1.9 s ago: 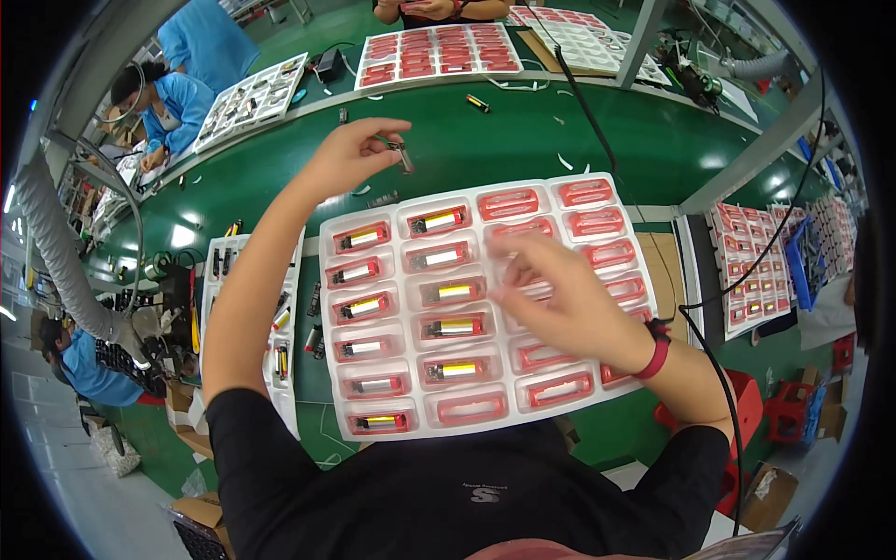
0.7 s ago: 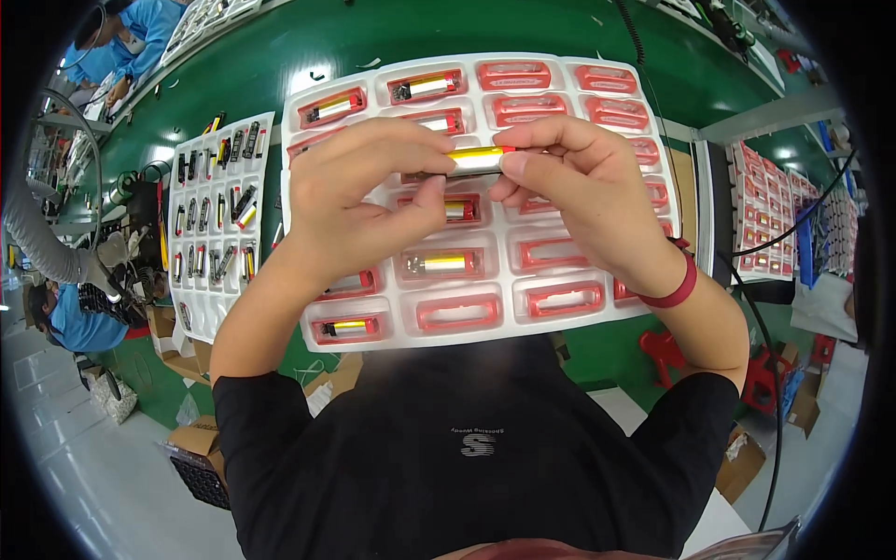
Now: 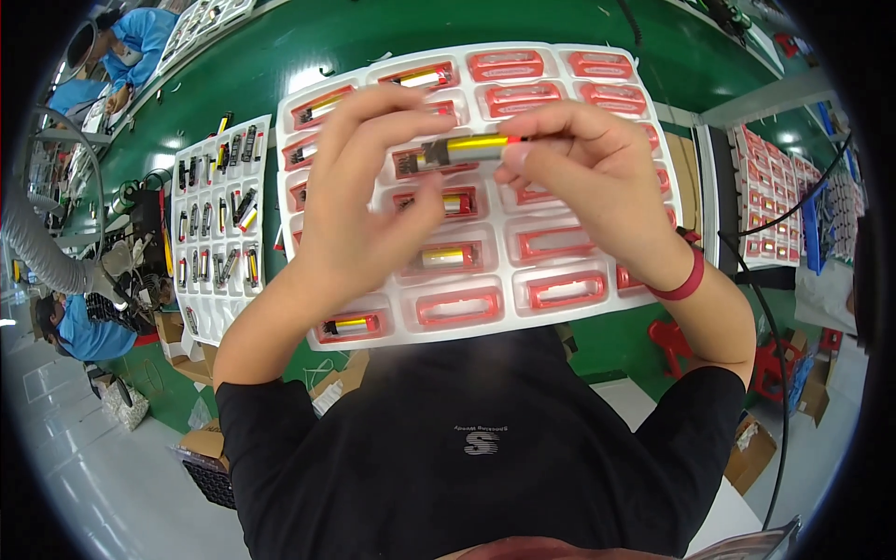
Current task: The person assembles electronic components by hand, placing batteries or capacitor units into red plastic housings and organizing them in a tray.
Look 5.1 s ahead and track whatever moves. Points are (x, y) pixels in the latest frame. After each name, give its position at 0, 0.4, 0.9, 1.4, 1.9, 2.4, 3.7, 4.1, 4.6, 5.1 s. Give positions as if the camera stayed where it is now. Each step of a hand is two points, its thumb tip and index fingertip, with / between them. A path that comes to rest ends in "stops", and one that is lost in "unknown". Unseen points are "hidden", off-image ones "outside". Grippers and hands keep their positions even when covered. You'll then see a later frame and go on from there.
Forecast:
silver and yellow battery unit: (468, 147) (512, 96) (451, 145) (428, 151) (427, 147) hidden hidden (466, 306) (457, 305) (447, 303)
red plastic housing: (458, 307) (479, 302) (380, 161) (394, 155) (402, 142) (412, 190) (430, 234) (464, 305) (472, 310) (449, 304)
silver battery unit: hidden hidden hidden hidden hidden hidden hidden (514, 48) (504, 41) (523, 2)
left hand: (423, 174)/(442, 151) (463, 321)/(462, 309) (355, 195)/(357, 132) (380, 192)/(394, 116) (394, 174)/(405, 111) (369, 207)/(398, 146) (377, 235)/(401, 191) (406, 313)/(421, 289) (417, 302)/(419, 292) (487, 93)/(495, 4)
right hand: (525, 153)/(511, 129) (581, 95)/(557, 75) (492, 138)/(476, 107) (442, 150)/(430, 119) (441, 147)/(425, 118) (462, 193)/(426, 141) (483, 175)/(457, 124) (529, 48)/(547, 52) (490, 37)/(495, 32) outside

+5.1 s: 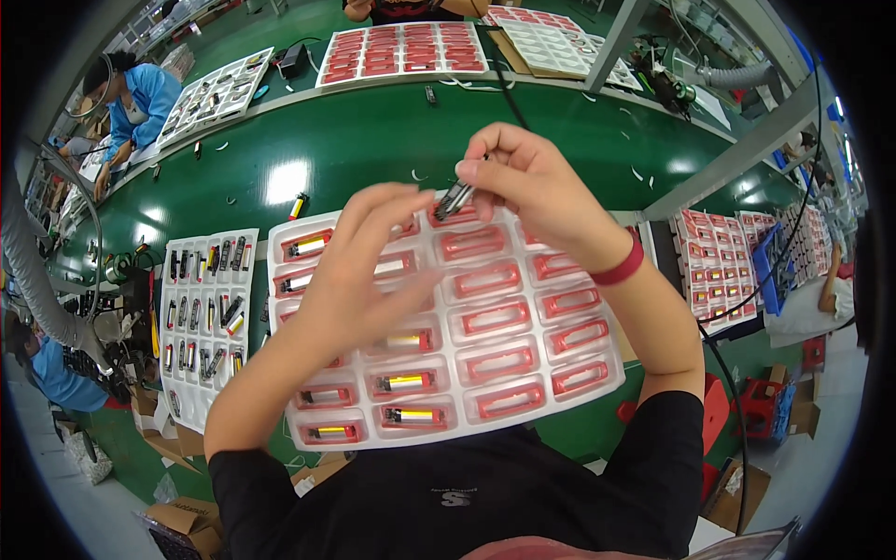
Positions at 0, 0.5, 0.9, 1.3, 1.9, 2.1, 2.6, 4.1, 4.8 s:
silver battery unit: (456, 196) (481, 214) (504, 197) (533, 175) (429, 231) (430, 231) hidden hidden hidden
red plastic housing: (459, 213) (459, 213) (459, 213) (465, 188) (428, 228) (432, 229) (437, 221) (354, 236) (466, 211)
silver and yellow battery unit: (298, 206) (298, 206) (298, 206) (298, 206) (298, 206) (298, 206) (298, 206) (392, 189) (443, 112)
left hand: (428, 277)/(433, 211) (458, 239)/(468, 203) (469, 222)/(482, 198) (465, 205)/(465, 190) (424, 258)/(435, 201) (429, 259)/(442, 205) (420, 239)/(436, 198) (417, 242)/(422, 224) (456, 253)/(455, 238)
right hand: (466, 173)/(468, 168) (512, 192)/(502, 203) (537, 184)/(528, 187) (568, 169)/(551, 167) (465, 224)/(460, 205) (462, 228)/(456, 211) (466, 233)/(455, 200) (380, 198)/(375, 204) (435, 117)/(424, 97)

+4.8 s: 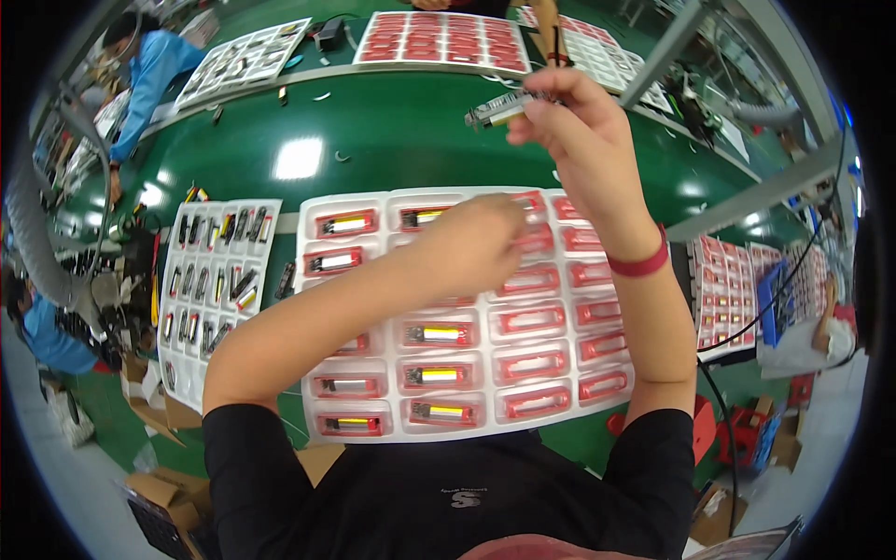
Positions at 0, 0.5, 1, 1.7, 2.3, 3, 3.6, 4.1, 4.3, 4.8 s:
silver and yellow battery unit: (501, 109) (597, 263) (581, 277) (559, 296) (548, 301) (554, 284) (519, 275) (508, 319) (524, 274) (490, 270)
red plastic housing: (529, 239) (472, 238) (470, 239) (465, 253) (463, 261) (450, 249) (463, 265) (482, 252) (445, 248) (469, 250)
left hand: (514, 252)/(512, 237) (510, 289)/(527, 239) (514, 293)/(526, 248) (500, 302)/(512, 272) (495, 308)/(509, 277) (463, 281)/(497, 238) (442, 257)/(481, 229) (491, 312)/(498, 254) (458, 278)/(460, 234) (473, 284)/(487, 234)
right hand: (526, 114)/(515, 93) (600, 234)/(590, 225) (581, 240)/(565, 236) (562, 261)/(550, 257) (553, 268)/(541, 265) (562, 273)/(552, 253) (546, 255)/(532, 234) (544, 282)/(535, 265) (552, 257)/(544, 235) (522, 259)/(515, 239)

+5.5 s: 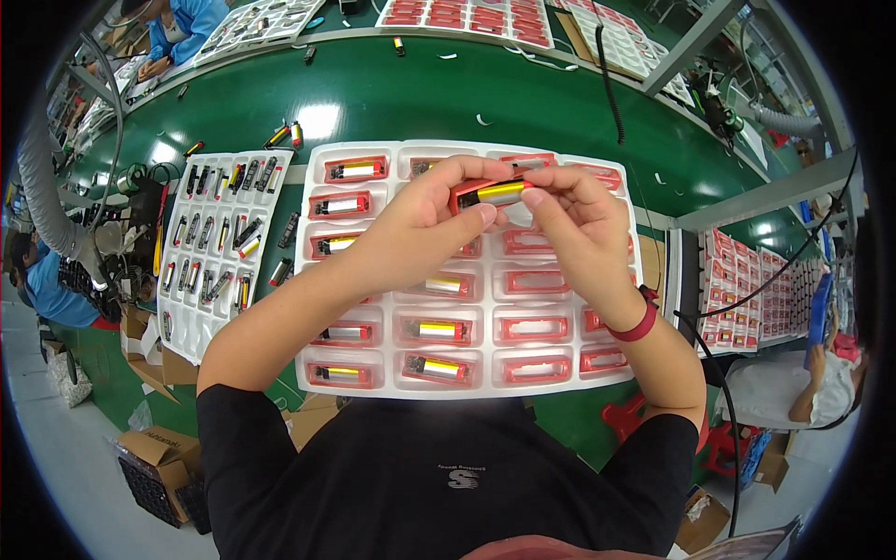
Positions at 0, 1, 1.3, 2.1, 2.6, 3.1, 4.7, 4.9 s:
silver and yellow battery unit: (493, 193) (532, 208) (513, 214) (521, 210) stops
red plastic housing: (486, 192) (534, 210) (514, 216) (522, 210) stops
silver and yellow battery unit: (295, 134) (308, 153) (309, 155) (609, 171) (598, 220) (606, 233) (520, 184) (484, 179)
red plastic housing: (529, 241) (529, 241) (529, 241) (529, 241) (529, 241) (529, 241) (494, 196) (484, 192)
left hand: (490, 215)/(503, 178) (395, 98)/(403, 90) (325, 139)/(309, 136) (522, 202)/(541, 154) (528, 226)/(543, 208) (539, 231)/(548, 214) (480, 222)/(501, 171) (479, 219)/(494, 168)
right hand: (531, 200)/(526, 182) (559, 195)/(551, 181) (541, 200)/(536, 194) (576, 195)/(580, 166) (573, 226)/(556, 214) (583, 241)/(570, 218) (544, 197)/(532, 176) (526, 187)/(518, 168)

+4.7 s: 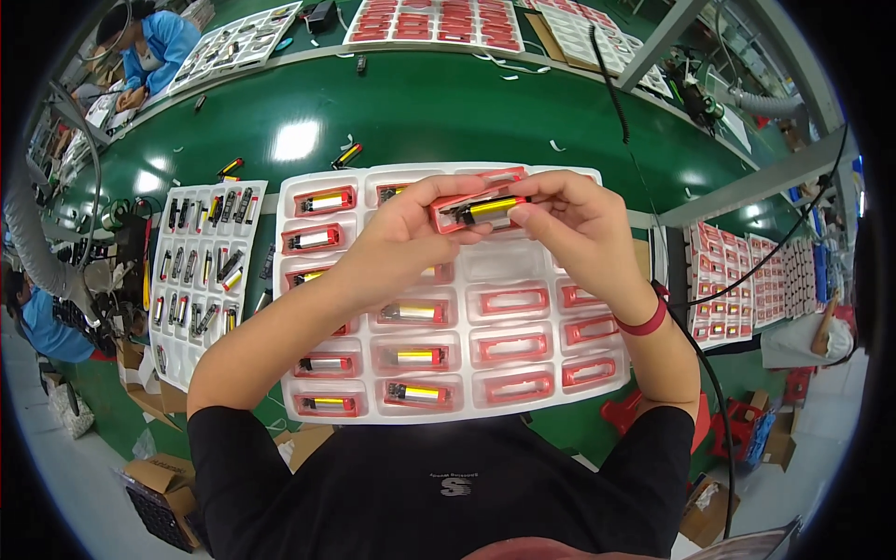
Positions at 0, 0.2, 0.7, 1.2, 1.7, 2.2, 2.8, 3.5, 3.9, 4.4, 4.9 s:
silver and yellow battery unit: (491, 210) (476, 204) (462, 195) (494, 233) (519, 265) hidden hidden hidden (512, 253) stops
red plastic housing: (473, 209) (462, 205) (455, 191) (514, 229) (522, 262) stops
silver and yellow battery unit: hidden hidden hidden hidden hidden (411, 160) (538, 194) (486, 198) (505, 223) (482, 220) (479, 223)
red plastic housing: (514, 301) (514, 301) (514, 301) (514, 301) (514, 301) (514, 301) (514, 256) (469, 239) (443, 219) (475, 223) (478, 225)
left hand: (458, 239)/(479, 183) (456, 237)/(470, 180) (451, 206)/(473, 178) (479, 242)/(512, 200) (484, 263)/(500, 252) (508, 281)/(520, 267) (508, 293)/(513, 276) (508, 242)/(514, 205) (462, 254)/(467, 202) (487, 259)/(502, 203) (492, 265)/(505, 207)
right hand: (524, 211)/(511, 189) (505, 201)/(495, 180) (499, 200)/(493, 162) (551, 234)/(542, 202) (435, 155)/(421, 145) (424, 156)/(416, 148) (611, 202)/(597, 187) (582, 213)/(566, 194) (586, 242)/(586, 213) (536, 237)/(534, 213) (520, 241)/(521, 217)

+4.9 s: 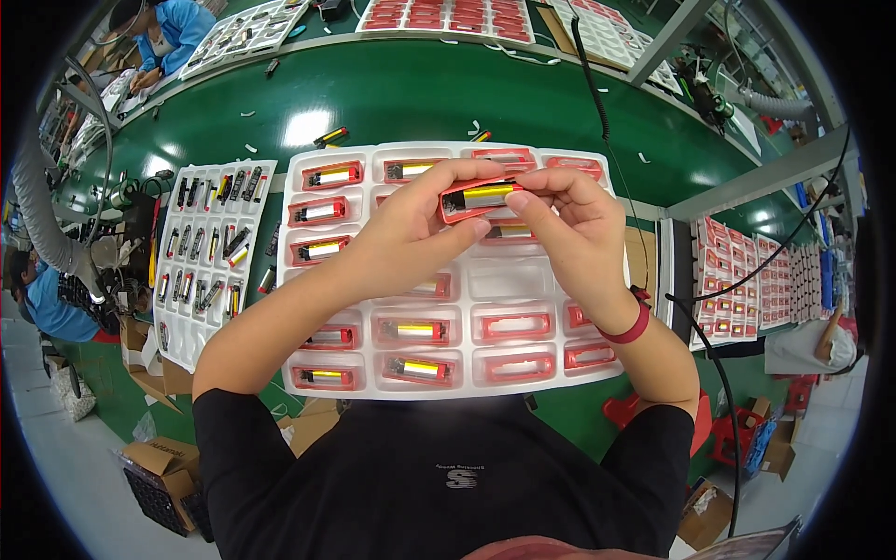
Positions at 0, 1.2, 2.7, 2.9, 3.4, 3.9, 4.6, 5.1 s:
silver and yellow battery unit: (480, 197) (520, 284) (507, 269) (507, 269) (507, 269) (507, 269) (507, 269) hidden
red plastic housing: (479, 197) (526, 283) (509, 269) (509, 269) (509, 269) (509, 269) (509, 269) hidden
silver and yellow battery unit: (480, 136) (480, 136) (611, 189) (570, 230) (503, 214) (497, 221) hidden hidden
red plastic housing: (515, 325) (515, 325) (504, 263) (474, 232) (485, 210) (491, 216) (522, 240) (555, 270)
left hand: (488, 225)/(501, 170) (514, 270)/(521, 259) (524, 301)/(543, 248) (500, 269)/(513, 214) (497, 238)/(496, 192) (494, 246)/(511, 196) (485, 251)/(533, 219) (529, 274)/(579, 241)
right hand: (516, 203)/(517, 180) (541, 129)/(530, 118) (639, 207)/(627, 171) (615, 242)/(610, 206) (551, 221)/(549, 199) (535, 225)/(534, 207) (565, 257)/(561, 222) (594, 279)/(604, 246)

